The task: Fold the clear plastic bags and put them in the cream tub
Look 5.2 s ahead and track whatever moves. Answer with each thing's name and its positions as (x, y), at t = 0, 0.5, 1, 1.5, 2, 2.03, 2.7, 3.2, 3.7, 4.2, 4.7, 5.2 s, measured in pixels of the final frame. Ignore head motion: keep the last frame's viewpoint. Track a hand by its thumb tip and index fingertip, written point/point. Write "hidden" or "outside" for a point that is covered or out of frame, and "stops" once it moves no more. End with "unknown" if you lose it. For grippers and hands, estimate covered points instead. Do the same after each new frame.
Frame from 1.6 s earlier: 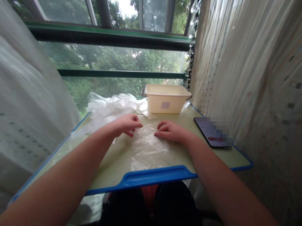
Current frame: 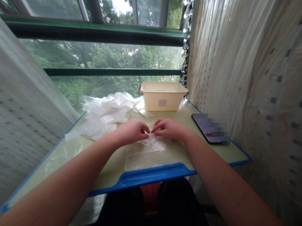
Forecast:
clear plastic bag: (149, 148) (148, 142) (147, 142) (147, 142) (146, 144) (146, 143) (146, 143) (147, 145) (148, 148) stops
left hand: (149, 136)/(150, 135) (141, 124)/(131, 130) (129, 131)/(133, 128) (137, 120)/(141, 122) (146, 123)/(142, 123) (146, 123)/(142, 123) (143, 122)/(139, 106) (144, 124)/(144, 117) (140, 129)/(143, 129) (139, 137)/(136, 133) (142, 136)/(136, 134) (137, 134)/(129, 137)
right hand: (155, 133)/(151, 132) (156, 126)/(152, 121) (155, 118)/(150, 119) (150, 121)/(151, 120) (145, 125)/(144, 122) (145, 124)/(145, 123) (148, 133)/(144, 136) (147, 136)/(144, 136) (150, 136)/(144, 136) (152, 136)/(144, 137) (147, 139)/(144, 137) (160, 127)/(162, 128)

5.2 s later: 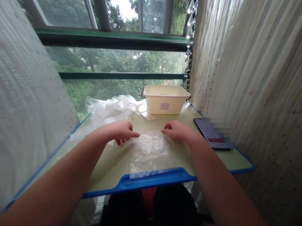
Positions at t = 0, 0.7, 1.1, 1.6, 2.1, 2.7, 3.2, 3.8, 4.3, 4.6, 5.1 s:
clear plastic bag: (150, 153) (148, 149) (147, 147) (150, 138) (151, 134) (146, 109) (146, 111) (149, 114) (151, 122) (157, 135) (152, 140)
left hand: (140, 136)/(131, 139) (141, 136)/(136, 134) (140, 135)/(138, 131) (149, 130)/(145, 128) (155, 127)/(149, 119) (142, 108)/(137, 99) (136, 109)/(136, 103) (139, 111)/(140, 113) (138, 106)/(137, 108) (147, 137)/(149, 122) (136, 132)/(149, 123)
right hand: (162, 130)/(164, 131) (158, 132)/(160, 133) (158, 135)/(157, 128) (152, 131)/(152, 125) (152, 125)/(151, 115) (152, 119)/(148, 118) (155, 122)/(154, 117) (159, 122)/(158, 120) (165, 118)/(165, 126) (167, 122)/(172, 141) (164, 129)/(165, 114)

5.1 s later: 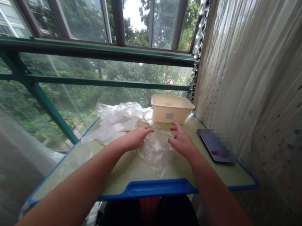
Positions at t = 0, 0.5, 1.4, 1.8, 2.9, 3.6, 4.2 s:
clear plastic bag: (157, 149) (155, 151) (152, 150) (159, 156) (163, 160) (164, 157) (164, 157)
left hand: (142, 140)/(154, 132) (148, 131)/(151, 125) (144, 135)/(152, 128) (145, 136)/(152, 132) (151, 134)/(150, 137) (155, 140)/(149, 133) (150, 140)/(151, 137)
right hand: (169, 140)/(170, 125) (165, 132)/(169, 130) (159, 137)/(160, 137) (163, 137)/(160, 134) (161, 131)/(165, 136) (169, 130)/(168, 132) (167, 134)/(162, 134)

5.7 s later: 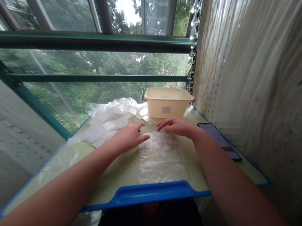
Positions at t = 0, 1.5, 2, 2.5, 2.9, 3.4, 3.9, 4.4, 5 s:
clear plastic bag: (161, 156) (160, 159) (160, 156) (163, 152) (162, 159) (159, 165) (160, 166) (159, 165) (160, 167)
left hand: (149, 136)/(144, 127) (150, 137)/(144, 134) (150, 138)/(144, 135) (150, 138)/(152, 130) (152, 140)/(155, 137) (156, 144)/(155, 146) (156, 147)/(157, 145) (156, 147)/(157, 144) (159, 144)/(160, 141)
right hand: (167, 131)/(158, 130) (172, 143)/(168, 139) (168, 142)/(169, 137) (171, 128)/(175, 128) (164, 138)/(164, 137) (163, 145)/(159, 142) (166, 145)/(161, 145) (164, 140)/(161, 141) (165, 140)/(158, 140)

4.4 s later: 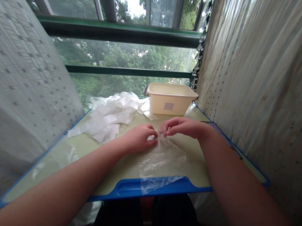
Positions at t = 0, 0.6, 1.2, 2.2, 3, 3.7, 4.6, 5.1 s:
clear plastic bag: (161, 159) (162, 162) (158, 163) (155, 163) (149, 168) (147, 165) (144, 159) (154, 151)
left hand: (158, 142)/(159, 139) (162, 139)/(162, 136) (160, 135)/(157, 140) (161, 135)/(158, 136) (149, 149)/(147, 150) (145, 144)/(134, 139) (134, 136)/(133, 135) (144, 134)/(142, 136)
right hand: (168, 135)/(164, 136) (168, 136)/(161, 135) (167, 139)/(162, 135) (175, 152)/(181, 153) (159, 144)/(157, 143) (156, 148)/(150, 136) (158, 143)/(156, 139) (164, 133)/(162, 134)

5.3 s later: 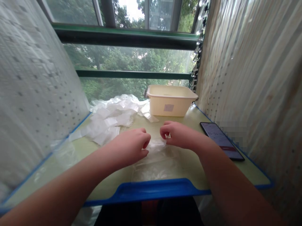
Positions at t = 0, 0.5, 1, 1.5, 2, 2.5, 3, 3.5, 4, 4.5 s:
clear plastic bag: (155, 157) (157, 161) (156, 167) (159, 168) (156, 157) (155, 136) (155, 122) (157, 121) (157, 120) (155, 120)
left hand: (147, 149)/(144, 150) (161, 160)/(147, 156) (153, 163)/(146, 162) (150, 167)/(145, 156) (148, 154)/(144, 150) (148, 133)/(146, 129) (151, 123)/(150, 123) (150, 119)/(148, 117) (154, 125)/(154, 122) (150, 121)/(145, 108)
right hand: (168, 139)/(166, 140) (168, 148)/(167, 148) (160, 157)/(158, 146) (165, 160)/(157, 146) (166, 158)/(162, 144) (166, 135)/(166, 134) (158, 126)/(156, 123) (168, 118)/(163, 114) (168, 121)/(162, 114) (160, 126)/(156, 118)

